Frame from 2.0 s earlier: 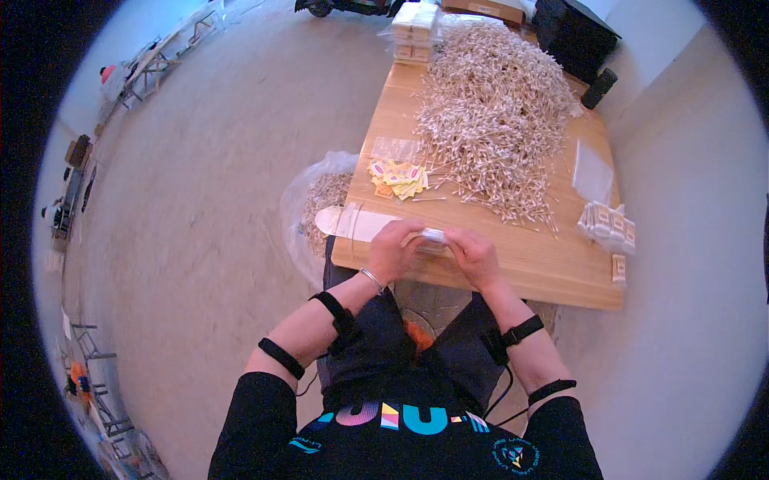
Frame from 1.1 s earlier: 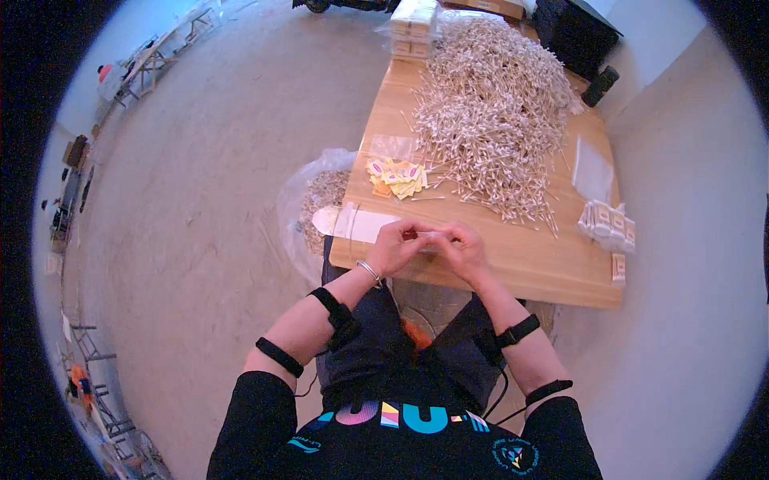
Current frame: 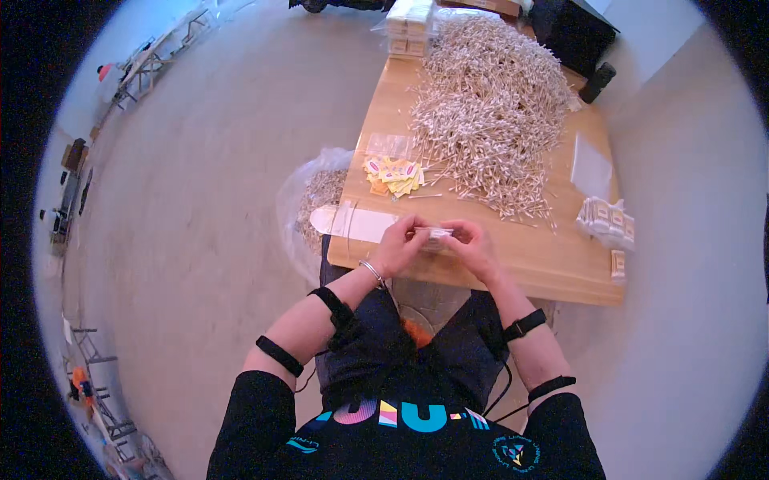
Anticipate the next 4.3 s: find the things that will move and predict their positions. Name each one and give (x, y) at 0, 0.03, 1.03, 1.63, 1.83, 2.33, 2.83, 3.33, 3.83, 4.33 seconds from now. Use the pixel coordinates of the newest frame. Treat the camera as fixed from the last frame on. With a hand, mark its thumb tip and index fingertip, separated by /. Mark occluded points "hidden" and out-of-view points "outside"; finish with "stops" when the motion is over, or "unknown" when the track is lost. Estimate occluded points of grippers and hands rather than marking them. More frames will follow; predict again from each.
left hand: (428, 232)/(427, 229) (429, 231)/(428, 228) (420, 232)/(419, 226) (423, 233)/(423, 227) (423, 234)/(421, 230) (431, 243)/(429, 232) (431, 247)/(430, 229) (431, 248)/(433, 231) (425, 251)/(426, 235) (433, 243)/(431, 234)
right hand: (440, 235)/(440, 231) (442, 235)/(442, 231) (438, 231)/(439, 226) (434, 235)/(439, 229) (438, 235)/(444, 233) (435, 245)/(436, 237) (438, 243)/(437, 232) (441, 246)/(439, 228) (436, 250)/(437, 238) (447, 238)/(443, 230)

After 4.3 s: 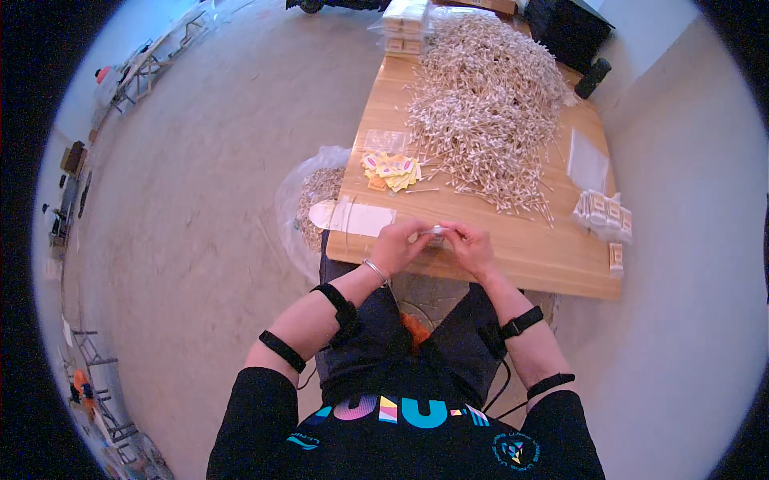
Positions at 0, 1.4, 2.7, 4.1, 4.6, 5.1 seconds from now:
small filled packet of cotton swabs: (435, 235) (431, 235) (456, 255) (610, 262) (616, 266) (616, 266)
left hand: (430, 237)/(429, 228) (429, 231)/(424, 229) (454, 261)/(464, 236) (406, 247)/(403, 240) (422, 244)/(420, 236) (428, 244)/(427, 235)
right hand: (445, 232)/(441, 224) (437, 229)/(438, 230) (445, 226)/(438, 231) (606, 262)/(605, 267) (597, 262)/(595, 263) (415, 156)/(413, 150)

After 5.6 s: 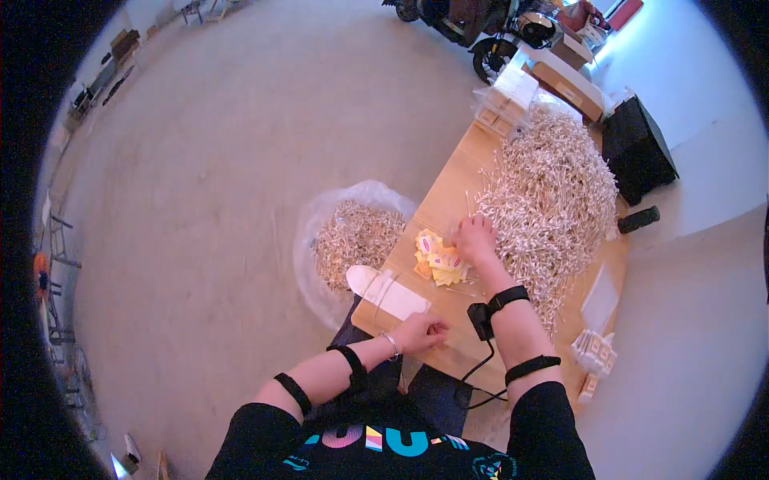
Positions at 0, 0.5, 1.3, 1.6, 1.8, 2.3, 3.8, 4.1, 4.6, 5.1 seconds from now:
small empty clear plastic bag: (454, 230) (436, 245) (384, 257) (378, 264) (361, 263) (354, 249) (328, 253) (328, 252) (339, 269) (340, 267)
left hand: (442, 336)/(445, 326) (432, 296)/(432, 289) (368, 267)/(362, 262) (368, 270)/(363, 264) (359, 268)/(354, 265) (357, 268)/(346, 259) (334, 266)/(336, 267) (333, 262)/(337, 267) (356, 283)/(352, 281) (356, 283)/(350, 278)
right hand: (458, 239)/(465, 225) (444, 245)/(452, 233) (389, 258)/(389, 264) (373, 266)/(377, 274) (368, 275)/(377, 283) (375, 268)/(380, 263) (352, 261)/(352, 260) (354, 260)/(355, 258) (375, 267)/(375, 264) (369, 264)/(371, 264)

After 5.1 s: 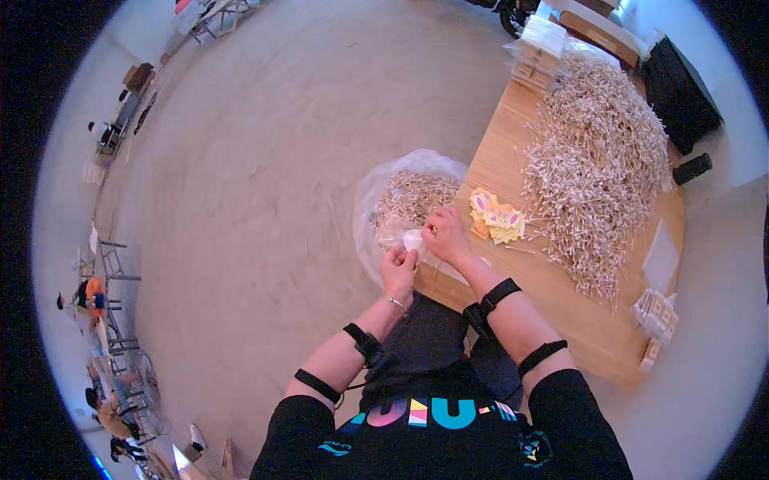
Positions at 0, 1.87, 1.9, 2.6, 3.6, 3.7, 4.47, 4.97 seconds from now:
left hand: (415, 250)/(409, 246) (421, 257)/(405, 232) (432, 261)/(422, 235) (513, 279)/(525, 267) (524, 281)/(528, 255) (530, 281)/(534, 249) (515, 274)/(520, 267) (514, 282)/(524, 273)
right hand: (426, 229)/(429, 229) (526, 242)/(531, 221) (527, 245)/(533, 225) (540, 291)/(547, 283) (565, 284)/(568, 284) (565, 283)/(568, 284) (556, 287)/(560, 281) (538, 268)/(540, 264)

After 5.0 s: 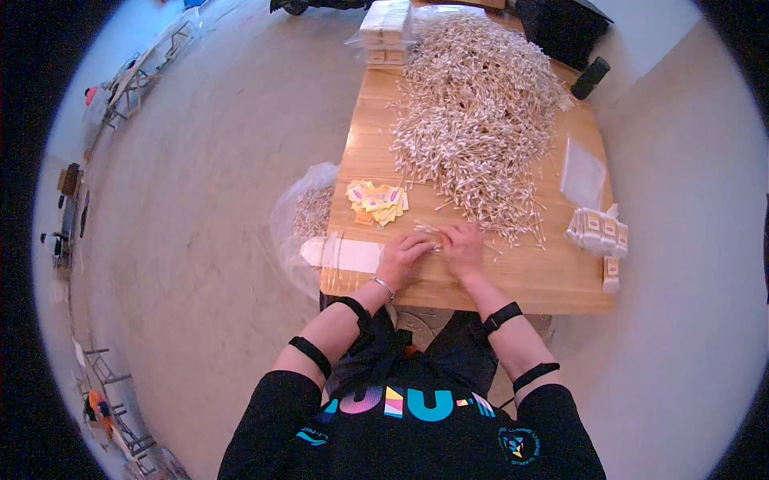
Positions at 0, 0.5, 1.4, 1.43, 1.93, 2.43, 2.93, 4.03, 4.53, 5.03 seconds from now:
bunch of loose cotton swabs: (431, 240) (429, 248) (428, 250) (428, 251) (429, 249) (406, 247) (411, 247) (421, 245) (425, 250) (414, 247)
left hand: (424, 255)/(429, 244) (430, 258)/(427, 227) (427, 261)/(426, 233) (426, 262)/(427, 235) (426, 258)/(426, 237) (396, 250)/(397, 226) (393, 245)/(392, 224) (410, 231)/(408, 230) (422, 258)/(421, 235) (399, 247)/(398, 226)
right hand: (445, 233)/(445, 229) (468, 232)/(469, 221) (437, 245)/(443, 227) (433, 244)/(440, 225) (486, 252)/(491, 247) (411, 263)/(420, 236) (412, 267)/(425, 231) (430, 264)/(429, 252) (439, 254)/(436, 233) (411, 270)/(429, 233)

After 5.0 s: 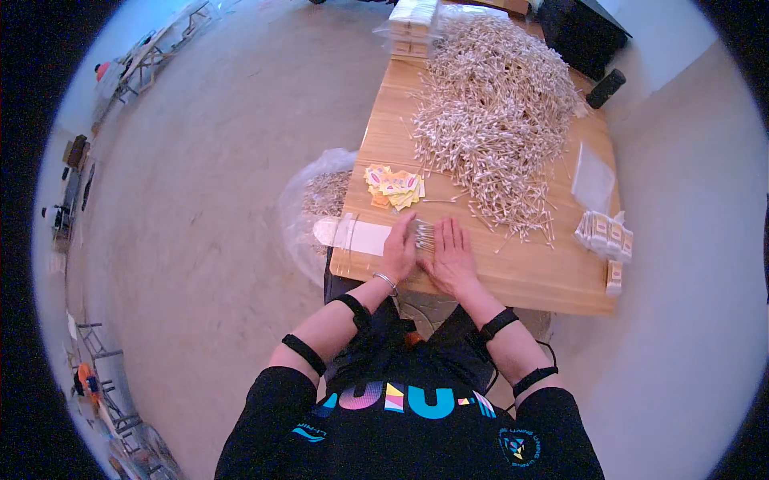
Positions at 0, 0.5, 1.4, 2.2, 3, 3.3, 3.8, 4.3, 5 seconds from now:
left hand: (410, 235)/(410, 213) (407, 232)/(407, 212) (405, 232)/(406, 212) (406, 229)/(406, 210) (400, 217)/(403, 204) (402, 222)/(406, 210) (396, 220)/(406, 210) stops
right hand: (420, 259)/(440, 223) (437, 232)/(441, 217) (445, 226)/(454, 206) (421, 256)/(436, 221) (431, 230)/(437, 211) (437, 232)/(440, 214) (427, 250)/(443, 218) (425, 249)/(437, 216) (410, 267)/(431, 231)

